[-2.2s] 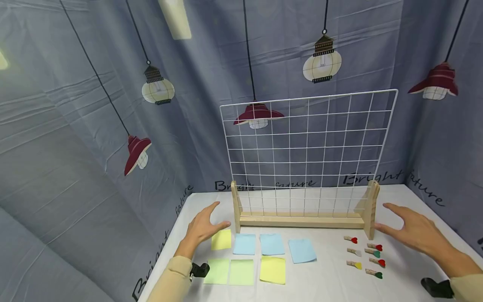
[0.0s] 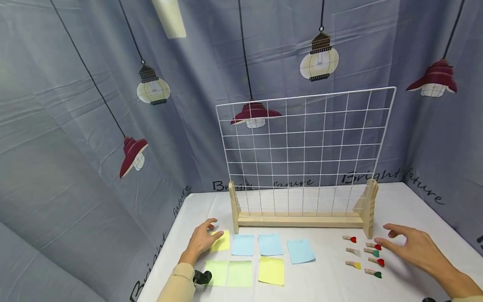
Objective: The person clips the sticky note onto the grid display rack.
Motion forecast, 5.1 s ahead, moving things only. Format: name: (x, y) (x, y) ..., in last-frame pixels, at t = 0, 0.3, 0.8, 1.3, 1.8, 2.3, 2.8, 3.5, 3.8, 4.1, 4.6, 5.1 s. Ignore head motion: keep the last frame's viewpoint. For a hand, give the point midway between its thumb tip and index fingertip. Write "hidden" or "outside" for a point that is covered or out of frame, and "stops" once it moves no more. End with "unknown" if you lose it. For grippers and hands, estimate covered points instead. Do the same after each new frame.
yellow sticky note: (220, 241) (220, 241) (220, 238) (219, 238) (218, 235) (219, 232) (220, 230) (227, 225) (229, 225) stops
wooden clip with red heart: (374, 246) (374, 246) (374, 246) (374, 246) (374, 246) (374, 246) (374, 246) (374, 246) (373, 244) (373, 243) (375, 239) (371, 230)
left hand: (226, 227) (225, 229) (225, 232) (222, 230) (221, 226) (220, 221) (221, 218) (226, 215) (227, 214) (227, 214) (229, 213) (231, 212)
right hand: (388, 232) (386, 232) (385, 234) (384, 236) (383, 239) (384, 242) (385, 239) (385, 241) (386, 243) (387, 244) (387, 239) (381, 232)

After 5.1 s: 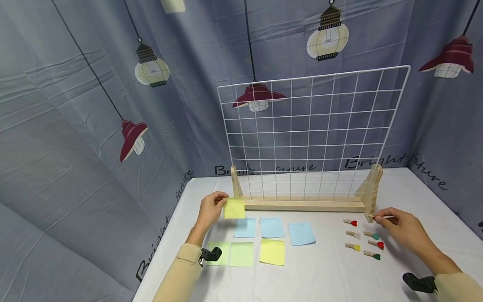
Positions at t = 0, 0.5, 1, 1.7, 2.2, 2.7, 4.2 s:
yellow sticky note: (234, 209) (239, 203) (245, 198) (251, 189) (255, 182) (258, 175) (265, 155)
wooden clip with red heart: (373, 216) (363, 208) (349, 198) (326, 181) (315, 173) (302, 163) (274, 144)
left hand: (233, 198) (238, 193) (243, 188) (248, 179) (251, 173) (255, 165) (261, 145)
right hand: (383, 218) (373, 212) (355, 198) (335, 180) (323, 171) (310, 162) (281, 142)

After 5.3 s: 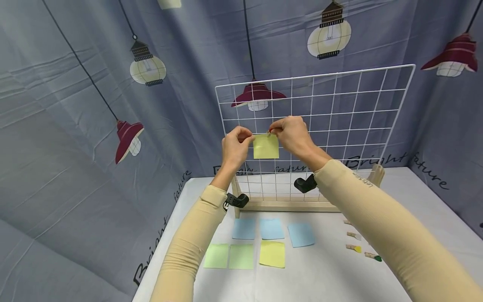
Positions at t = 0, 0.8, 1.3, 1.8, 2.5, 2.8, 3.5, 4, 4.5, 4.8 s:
left hand: (259, 135) (260, 136) (260, 136) (259, 138) (255, 156) (248, 167) (239, 184) (236, 195) (231, 198) (229, 203)
right hand: (277, 130) (273, 130) (274, 127) (281, 133) (310, 147) (330, 156) (358, 176) (381, 186) (395, 189) (399, 193)

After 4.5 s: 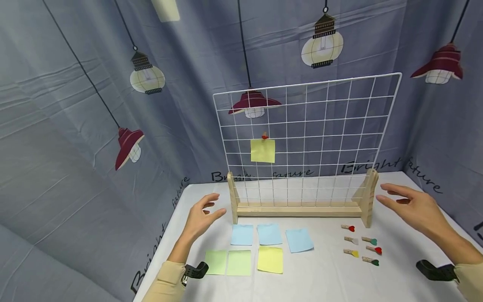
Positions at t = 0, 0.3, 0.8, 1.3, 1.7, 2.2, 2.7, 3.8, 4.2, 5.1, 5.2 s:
light green sticky note: (215, 262) (215, 262) (215, 262) (215, 262) (215, 262) (213, 260) (216, 243) (242, 221) (251, 215) (254, 211) (254, 211)
left hand: (229, 202) (227, 207) (223, 231) (222, 248) (219, 255) (213, 254) (214, 234) (239, 212) (248, 206) (249, 203) (249, 202)
right hand: (388, 191) (392, 195) (389, 198) (385, 199) (386, 199) (385, 201) (380, 209) (378, 229) (379, 235) (379, 241) (379, 241)

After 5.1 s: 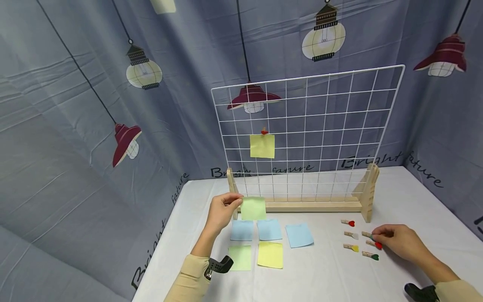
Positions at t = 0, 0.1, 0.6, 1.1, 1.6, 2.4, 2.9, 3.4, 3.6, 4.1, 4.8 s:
light green sticky note: (254, 208) (254, 208) (255, 207) (258, 207) (259, 206) (269, 198) (275, 187) (283, 179) (286, 174) (290, 164) (293, 153)
wooden clip with teal heart: (369, 236) (369, 236) (371, 228) (376, 218) (371, 206) (354, 193) (344, 183) (337, 170) (332, 164) (322, 151) (310, 137)
left hand: (249, 199) (249, 199) (251, 198) (253, 198) (255, 196) (264, 187) (271, 178) (279, 170) (281, 165) (284, 155) (287, 145)
right hand: (380, 236) (379, 236) (381, 229) (386, 219) (379, 206) (362, 192) (352, 181) (344, 167) (341, 162) (332, 150) (321, 135)

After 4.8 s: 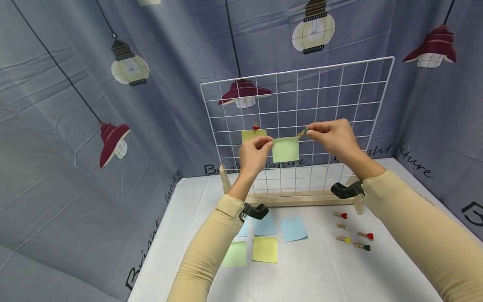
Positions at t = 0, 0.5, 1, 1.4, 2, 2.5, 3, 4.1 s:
light green sticky note: (285, 149) (285, 145) (286, 142) stops
wooden clip with teal heart: (303, 133) (298, 126) (297, 124) (292, 124) stops
left hand: (279, 140) (279, 136) (280, 133) (280, 132) (280, 132) (279, 133) (276, 138) (271, 159)
right hand: (313, 130) (309, 124) (307, 121) (302, 123) (298, 122) (297, 120) (303, 127) (322, 154)

